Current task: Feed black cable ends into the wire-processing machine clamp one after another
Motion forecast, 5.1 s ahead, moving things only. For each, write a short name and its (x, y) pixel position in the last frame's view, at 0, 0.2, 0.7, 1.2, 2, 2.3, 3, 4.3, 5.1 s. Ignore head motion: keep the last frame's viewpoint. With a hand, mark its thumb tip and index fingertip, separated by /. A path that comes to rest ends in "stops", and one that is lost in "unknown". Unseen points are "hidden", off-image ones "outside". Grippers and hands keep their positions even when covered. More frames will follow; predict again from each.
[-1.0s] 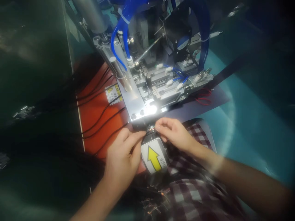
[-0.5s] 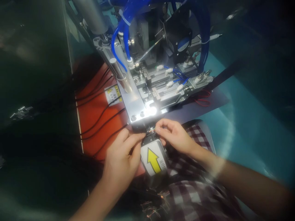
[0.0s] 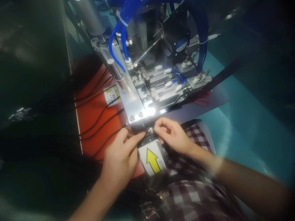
left hand: (134, 141)/(144, 134) (135, 141)/(144, 134) (136, 141)/(144, 134) (136, 142)/(142, 136) (136, 140)/(140, 140) (137, 140)/(141, 139) (136, 141)/(140, 139) (137, 140)/(141, 139) (137, 143)/(148, 130)
right hand: (154, 129)/(157, 132) (155, 129)/(157, 132) (154, 130)/(158, 132) (154, 130)/(158, 132) (155, 129)/(155, 131) (153, 127)/(154, 130) (157, 130)/(157, 131) (158, 126)/(158, 129) (155, 127)/(151, 133)

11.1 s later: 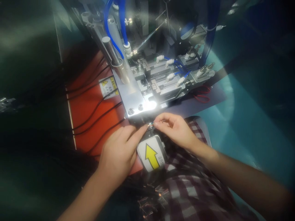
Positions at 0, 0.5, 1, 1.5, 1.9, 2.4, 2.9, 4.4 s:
right hand: (154, 124)/(155, 126) (152, 121)/(153, 126) (157, 124)/(157, 124) (153, 123)/(152, 125) (156, 123)/(145, 123) (159, 107)/(147, 128) (157, 115)/(147, 125) (159, 137)/(147, 124)

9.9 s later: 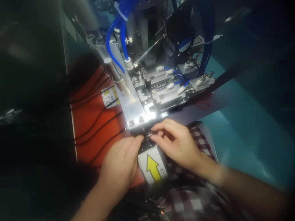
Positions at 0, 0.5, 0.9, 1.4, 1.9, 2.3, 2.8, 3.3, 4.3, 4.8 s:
left hand: (134, 148)/(142, 139) (138, 152)/(142, 141) (136, 151)/(143, 141) (138, 153)/(142, 141) (134, 150)/(142, 141) (135, 151)/(143, 140) (136, 150)/(142, 141) (135, 149)/(143, 141) (133, 149)/(142, 140) (131, 151)/(143, 140)
right hand: (153, 136)/(151, 133) (157, 132)/(157, 135) (157, 131)/(157, 136) (155, 131)/(155, 136) (154, 131)/(154, 135) (154, 131)/(156, 136) (153, 130)/(159, 139) (154, 131)/(151, 133) (155, 129)/(157, 136) (152, 129)/(155, 135)

